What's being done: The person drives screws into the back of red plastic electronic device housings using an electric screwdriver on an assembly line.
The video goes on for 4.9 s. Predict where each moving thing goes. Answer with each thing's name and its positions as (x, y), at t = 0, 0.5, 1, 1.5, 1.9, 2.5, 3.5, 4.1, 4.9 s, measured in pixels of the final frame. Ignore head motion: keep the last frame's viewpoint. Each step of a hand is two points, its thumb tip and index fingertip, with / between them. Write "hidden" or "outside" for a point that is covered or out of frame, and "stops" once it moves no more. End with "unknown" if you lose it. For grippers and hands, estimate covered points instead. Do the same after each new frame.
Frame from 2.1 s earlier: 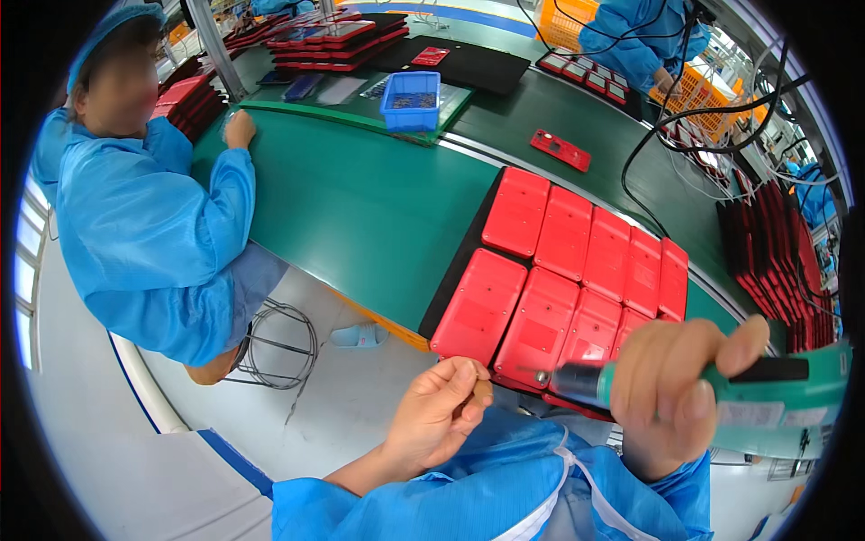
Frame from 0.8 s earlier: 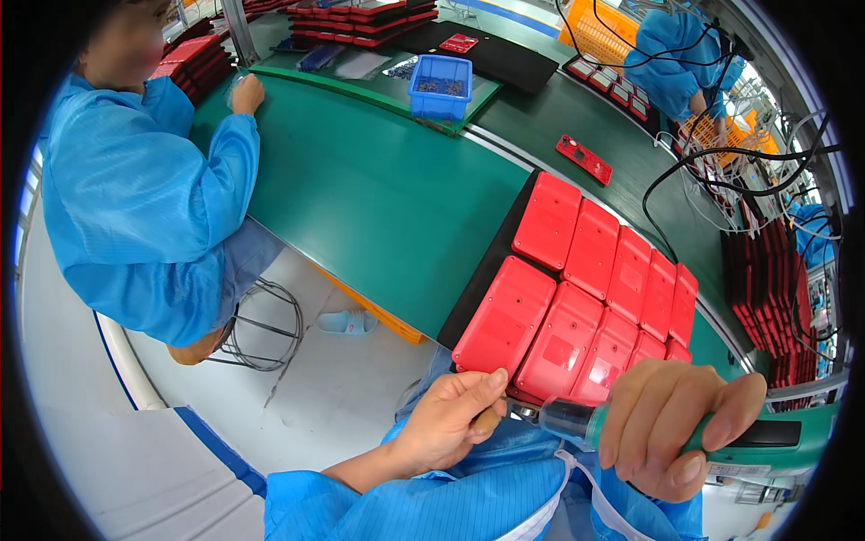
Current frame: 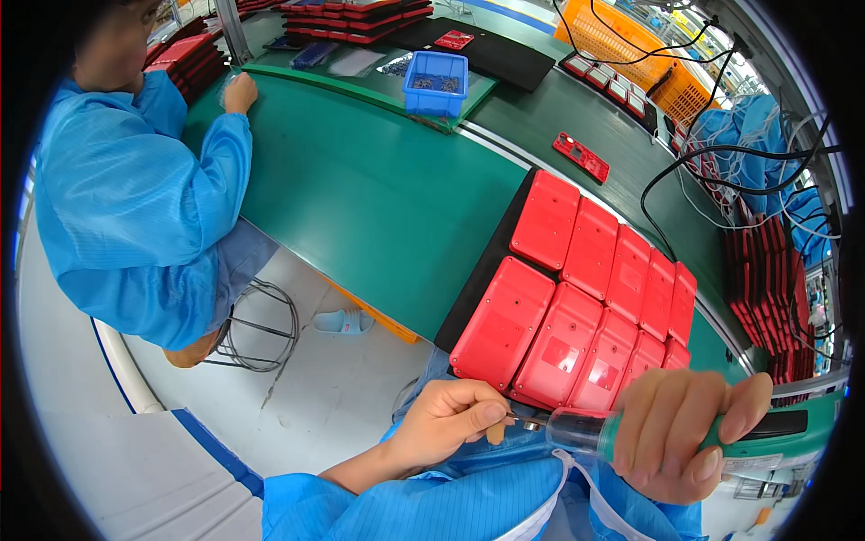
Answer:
green electric screwdriver: (723, 440) (729, 423) (678, 393) (654, 335) (670, 295) (708, 372) (709, 328) (503, 212) (759, 366)
black foam tray of red housings: (581, 293) (581, 293) (581, 293) (567, 284) (569, 291) (605, 315) (629, 296) (354, 210) (672, 207)
left hand: (497, 401)/(508, 413) (466, 380)/(499, 387) (417, 345)/(441, 333) (442, 340)/(461, 333) (449, 339)/(458, 344) (443, 338)/(447, 350) (415, 287)/(421, 253) (205, 233)/(219, 217) (310, 322)/(324, 278)
right hand: (719, 462)/(731, 420) (683, 430)/(730, 382) (601, 408)/(651, 362) (531, 324)/(576, 305) (542, 317)/(570, 277) (699, 377)/(691, 365) (682, 352)/(684, 334) (469, 223)/(477, 223) (738, 399)/(732, 369)

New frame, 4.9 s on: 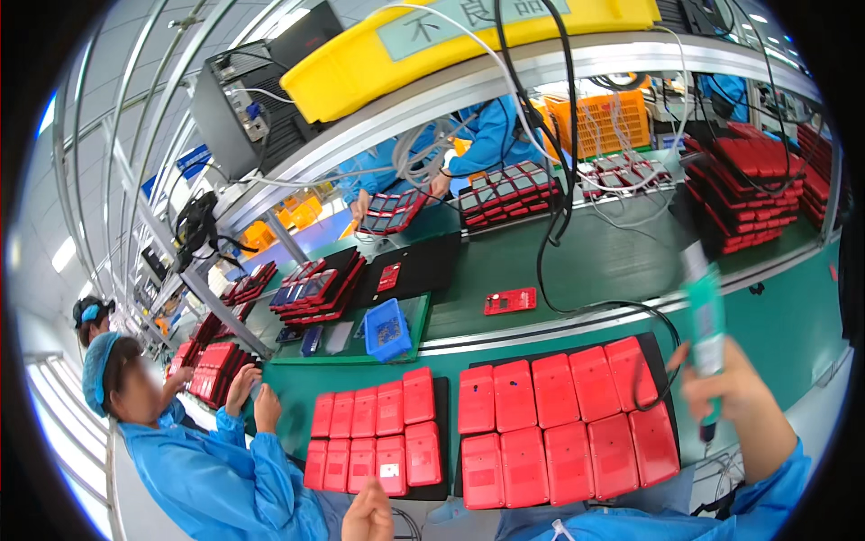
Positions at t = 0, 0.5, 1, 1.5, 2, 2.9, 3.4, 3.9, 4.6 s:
green electric screwdriver: (705, 338) (757, 276) (693, 260) (721, 276) (746, 314) (730, 299) (706, 305) (696, 310) (687, 313)
handful of small screws: hidden (506, 414) hidden hidden hidden (608, 423) (576, 435) stops
left hand: (370, 504)/(371, 481) (502, 395)/(520, 384) (544, 371)/(555, 374) (586, 386)/(598, 390) (586, 398)/(601, 402) (608, 401)/(621, 395) (568, 419)/(581, 412) (562, 416)/(575, 413) (564, 411)/(578, 409)
right hand: (693, 391)/(681, 367) (740, 273)/(736, 259) (673, 262)/(670, 254) (702, 277)/(699, 269) (716, 318)/(720, 302) (706, 309)/(711, 291) (669, 323)/(678, 304) (660, 327)/(669, 308) (646, 332)/(657, 314)

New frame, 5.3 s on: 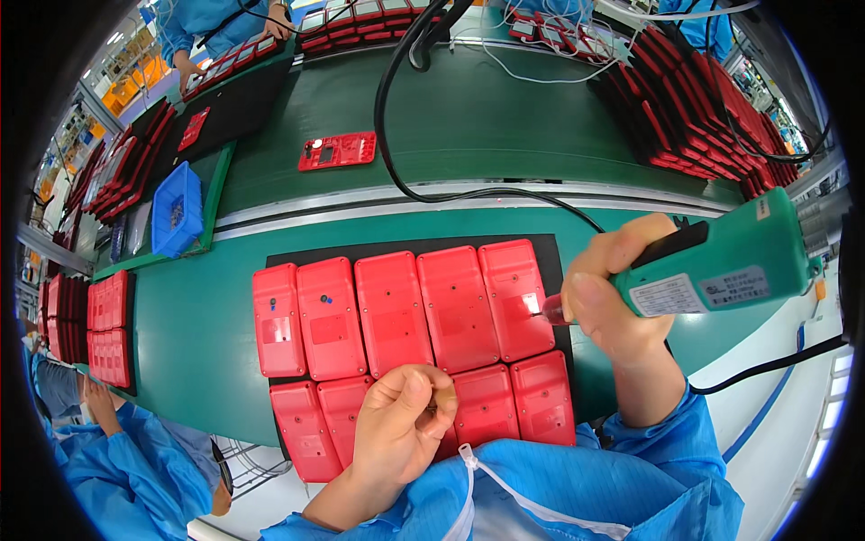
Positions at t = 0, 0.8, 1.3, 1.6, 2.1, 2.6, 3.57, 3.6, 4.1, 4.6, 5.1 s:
green electric screwdriver: (672, 275) (755, 435) (737, 447) (730, 464) (736, 465) (706, 353) (606, 276) (604, 280) (714, 412) (703, 482) (705, 452)
handful of small screws: (431, 404) hidden hidden hidden hidden (443, 418) (401, 419) (400, 419) (419, 421) (395, 421) (371, 421)
left hand: (407, 374)/(439, 386) (452, 364)/(481, 378) (454, 368)/(485, 386) (452, 368)/(484, 382) (448, 365)/(482, 381) (434, 383)/(459, 361) (378, 385)/(405, 388) (377, 383)/(404, 385) (407, 376)/(433, 375) (409, 372)/(437, 389) (412, 394)/(438, 386)
right hand: (573, 274)/(608, 262) (680, 457)/(730, 395) (635, 467)/(709, 415) (670, 497)/(713, 423) (663, 482)/(724, 418) (599, 336)/(656, 305) (492, 282)/(527, 310) (495, 278)/(530, 307) (631, 424)/(687, 358) (583, 496)/(676, 447) (605, 479)/(661, 402)

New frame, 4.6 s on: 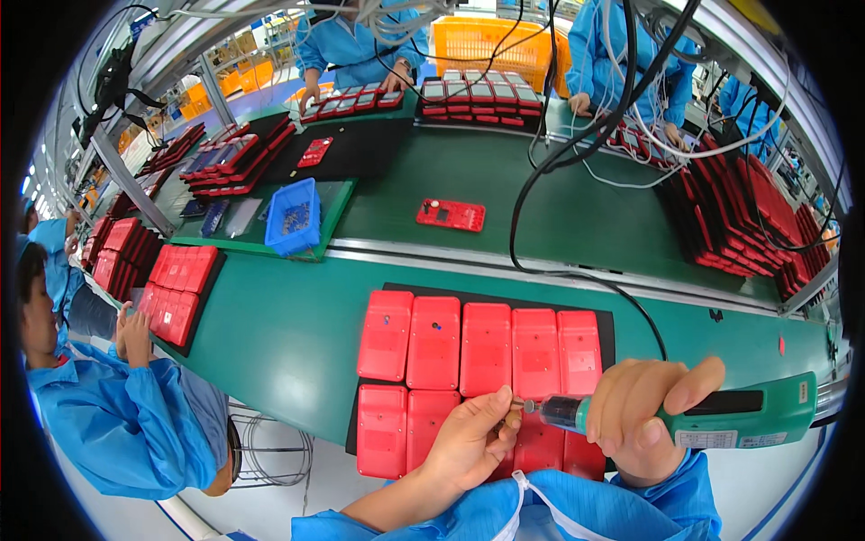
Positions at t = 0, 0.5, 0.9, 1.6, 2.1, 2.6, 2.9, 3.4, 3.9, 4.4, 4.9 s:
green electric screwdriver: (703, 419) (701, 401) (635, 345) (607, 339) (576, 335) (588, 320) (638, 409) (615, 423) (605, 444) (585, 436) (524, 328)
handful of small screws: (474, 427) (454, 424) (439, 420) hidden hidden hidden (450, 430) (452, 427) (453, 423) (455, 419) (411, 441)
left hand: (496, 390)/(514, 406) (494, 407)/(514, 405) (430, 390)/(450, 378) (435, 391)/(456, 383) (426, 390)/(449, 395) (434, 389)/(455, 396) (446, 392)/(464, 399) (444, 388)/(464, 400) (437, 379)/(460, 393) (436, 389)/(471, 385) (394, 408)/(416, 409)
right hand: (632, 434)/(683, 394) (646, 411)/(674, 376) (572, 334)/(602, 315) (540, 346)/(559, 323) (504, 343)/(523, 328) (512, 325)/(531, 334) (563, 415)/(619, 367) (541, 428)/(586, 385) (519, 445)/(563, 414) (517, 436)/(569, 396) (457, 328)/(471, 301)

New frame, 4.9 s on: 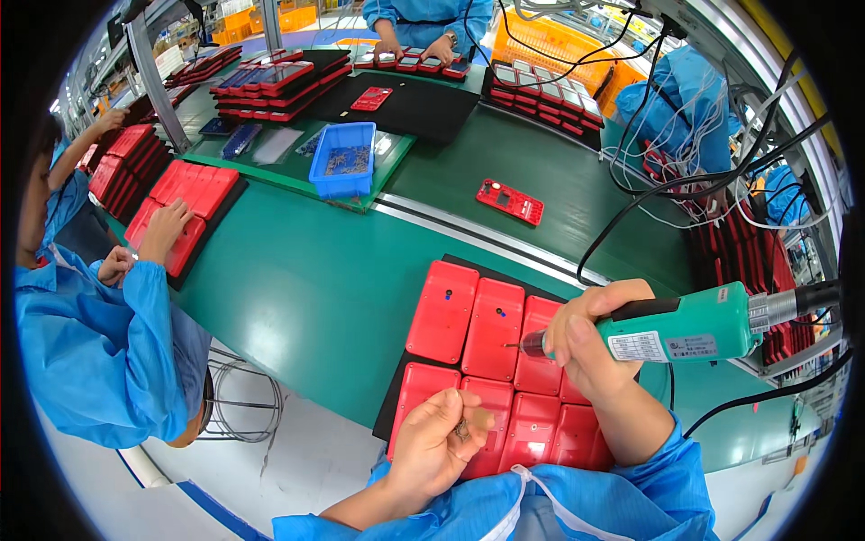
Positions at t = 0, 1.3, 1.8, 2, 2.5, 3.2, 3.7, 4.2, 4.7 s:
green electric screwdriver: (645, 331) (613, 299) (580, 264) (599, 266) (729, 401) (695, 392) (576, 276) (548, 264) (552, 257)
left hand: (446, 392)/(472, 396) (449, 378)/(479, 387) (439, 378)/(468, 395) (455, 388)/(477, 399) (513, 441)/(506, 433) (516, 443)/(503, 431) (363, 379)/(370, 354) (383, 327)/(406, 322) (424, 315)/(425, 302)
right hand: (575, 319)/(598, 297) (540, 306)/(561, 277) (507, 279)/(531, 272) (531, 278)/(554, 242) (689, 420)/(711, 348) (623, 422)/(665, 357) (501, 271)/(532, 239) (476, 264)/(502, 233) (481, 258)/(506, 228)

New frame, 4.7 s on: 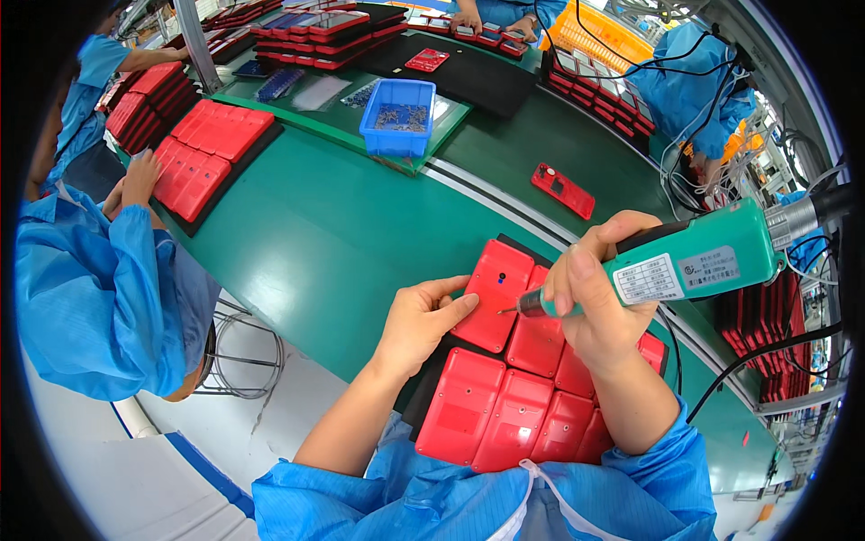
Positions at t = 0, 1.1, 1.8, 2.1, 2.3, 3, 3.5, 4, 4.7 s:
green electric screwdriver: (649, 268) (601, 242) (765, 388) (768, 439) (767, 464) (751, 480) (754, 477) (757, 482) (744, 487)
handful of small screws: hidden hidden (465, 401) (567, 399) (594, 410) hidden hidden hidden hidden
left hand: (472, 298)/(470, 283) (475, 302)/(481, 291) (451, 367)/(479, 357) (569, 373)/(589, 355) (596, 390)/(612, 376) (605, 402)/(613, 424) (609, 406)/(615, 417) (625, 426)/(615, 442) (605, 473)/(595, 463)
right hand: (576, 253)/(606, 228) (529, 248)/(549, 226) (736, 390)/(754, 351) (759, 434)/(769, 408) (764, 454)/(775, 436) (739, 474)/(757, 453) (750, 468)/(758, 451) (756, 478)/(764, 460) (728, 489)/(747, 466)

